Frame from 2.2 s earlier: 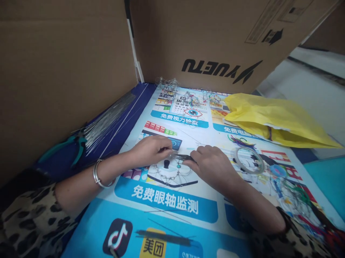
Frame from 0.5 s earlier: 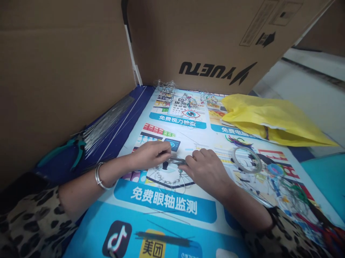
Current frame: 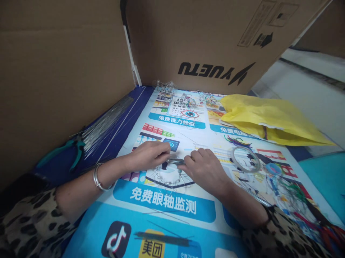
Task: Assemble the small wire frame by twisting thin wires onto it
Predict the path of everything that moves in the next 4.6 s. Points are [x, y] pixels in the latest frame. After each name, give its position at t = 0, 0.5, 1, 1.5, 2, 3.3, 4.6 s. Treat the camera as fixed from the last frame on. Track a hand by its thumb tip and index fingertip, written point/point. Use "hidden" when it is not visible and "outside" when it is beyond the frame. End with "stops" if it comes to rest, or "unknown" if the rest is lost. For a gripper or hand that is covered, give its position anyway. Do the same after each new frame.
yellow-handled needle-nose pliers: [180, 162] [180, 162] [180, 162] [182, 159] [180, 161] [181, 161] [208, 150]
left hand: [168, 155]/[167, 158] [169, 156]/[165, 159] [169, 156]/[165, 160] [166, 156]/[163, 159] [166, 155]/[163, 159] [166, 156]/[164, 159] [160, 154]/[161, 153]
right hand: [180, 166]/[189, 165] [180, 166]/[189, 165] [180, 166]/[189, 166] [182, 163]/[190, 164] [180, 165]/[188, 166] [180, 165]/[189, 165] [178, 160]/[164, 157]

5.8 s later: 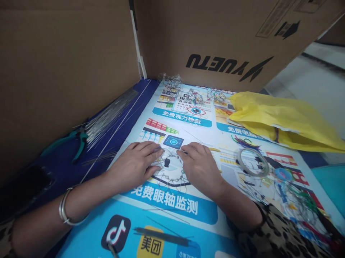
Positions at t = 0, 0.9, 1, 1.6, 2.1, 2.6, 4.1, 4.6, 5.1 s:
left hand: [159, 168]/[165, 153] [158, 166]/[164, 154] [158, 167]/[164, 155] [159, 166]/[165, 156] [159, 163]/[168, 155] [160, 156]/[172, 153] [159, 157]/[163, 158] stops
right hand: [184, 159]/[177, 152] [189, 159]/[176, 154] [190, 159]/[177, 155] [193, 175]/[178, 158] [194, 164]/[178, 160] [189, 161]/[180, 160] [196, 172]/[187, 157] [196, 171]/[187, 161] [194, 170]/[186, 161]

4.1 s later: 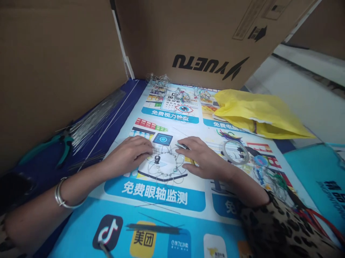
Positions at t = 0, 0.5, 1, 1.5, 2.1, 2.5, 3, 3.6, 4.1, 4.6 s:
left hand: [149, 155]/[153, 155] [148, 153]/[153, 153] [149, 153]/[152, 154] [148, 155]/[153, 154] [150, 162]/[154, 153] [146, 162]/[154, 153] [145, 160]/[156, 150] stops
right hand: [185, 165]/[176, 152] [184, 165]/[176, 156] [182, 164]/[175, 156] [181, 163]/[177, 154] [184, 165]/[176, 153] [184, 165]/[175, 153] [183, 164]/[175, 152] [183, 164]/[176, 157] [183, 164]/[178, 160] [183, 164]/[178, 160]

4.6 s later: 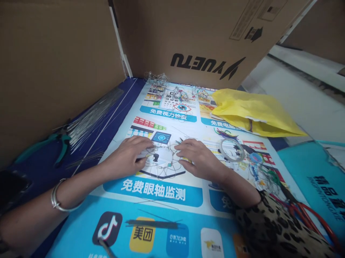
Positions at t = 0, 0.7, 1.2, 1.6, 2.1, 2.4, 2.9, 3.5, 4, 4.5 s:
left hand: [144, 157]/[155, 146] [144, 157]/[155, 146] [145, 157]/[155, 146] [145, 157]/[154, 146] [147, 153]/[152, 146] [143, 179]/[153, 183] [151, 191]/[163, 178] stops
right hand: [181, 161]/[176, 157] [181, 162]/[177, 158] [181, 162]/[176, 158] [180, 162]/[176, 157] [181, 162]/[176, 157] [181, 162]/[176, 157] [181, 162]/[177, 157] [180, 166]/[173, 168] [178, 181]/[170, 174] [179, 186]/[169, 173]

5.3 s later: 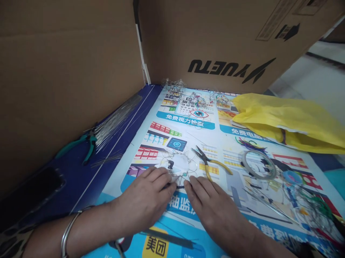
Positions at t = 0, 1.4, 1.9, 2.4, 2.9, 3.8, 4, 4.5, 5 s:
left hand: [170, 197]/[178, 187] [176, 155]/[184, 152] [178, 155]/[183, 153] [180, 162]/[188, 155] [181, 164]/[193, 158] [168, 167]/[170, 165] [170, 166]/[170, 166] [167, 166]/[170, 168] [175, 174]/[178, 165]
right hand: [197, 200]/[185, 184] [194, 199]/[185, 184] [193, 201]/[184, 184] [195, 193]/[187, 183] [196, 185]/[191, 179] [191, 161]/[180, 154] [192, 163]/[181, 155] [193, 165]/[182, 159] [198, 158]/[189, 153]

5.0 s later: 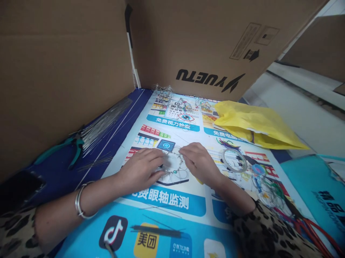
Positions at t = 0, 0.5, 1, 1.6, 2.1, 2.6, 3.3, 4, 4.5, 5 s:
yellow-handled needle-nose pliers: [201, 181] [201, 181] [201, 181] [191, 160] [194, 160] [200, 159] [202, 157] [186, 169] [182, 170] [193, 175]
left hand: [164, 172]/[167, 164] [160, 169]/[163, 158] [154, 167]/[163, 158] [154, 139]/[154, 139] [166, 137]/[163, 141] [165, 137]/[163, 140] [163, 139]/[159, 143] [167, 142]/[165, 145] [169, 144]/[167, 147] [169, 146]/[168, 149]
right hand: [185, 156]/[177, 153] [172, 177]/[177, 152] [171, 174]/[176, 150] [188, 149]/[185, 147] [199, 169]/[196, 156] [204, 165]/[202, 158] [203, 162]/[204, 161] [186, 177]/[183, 162] [186, 176]/[180, 165] [194, 186]/[193, 172]

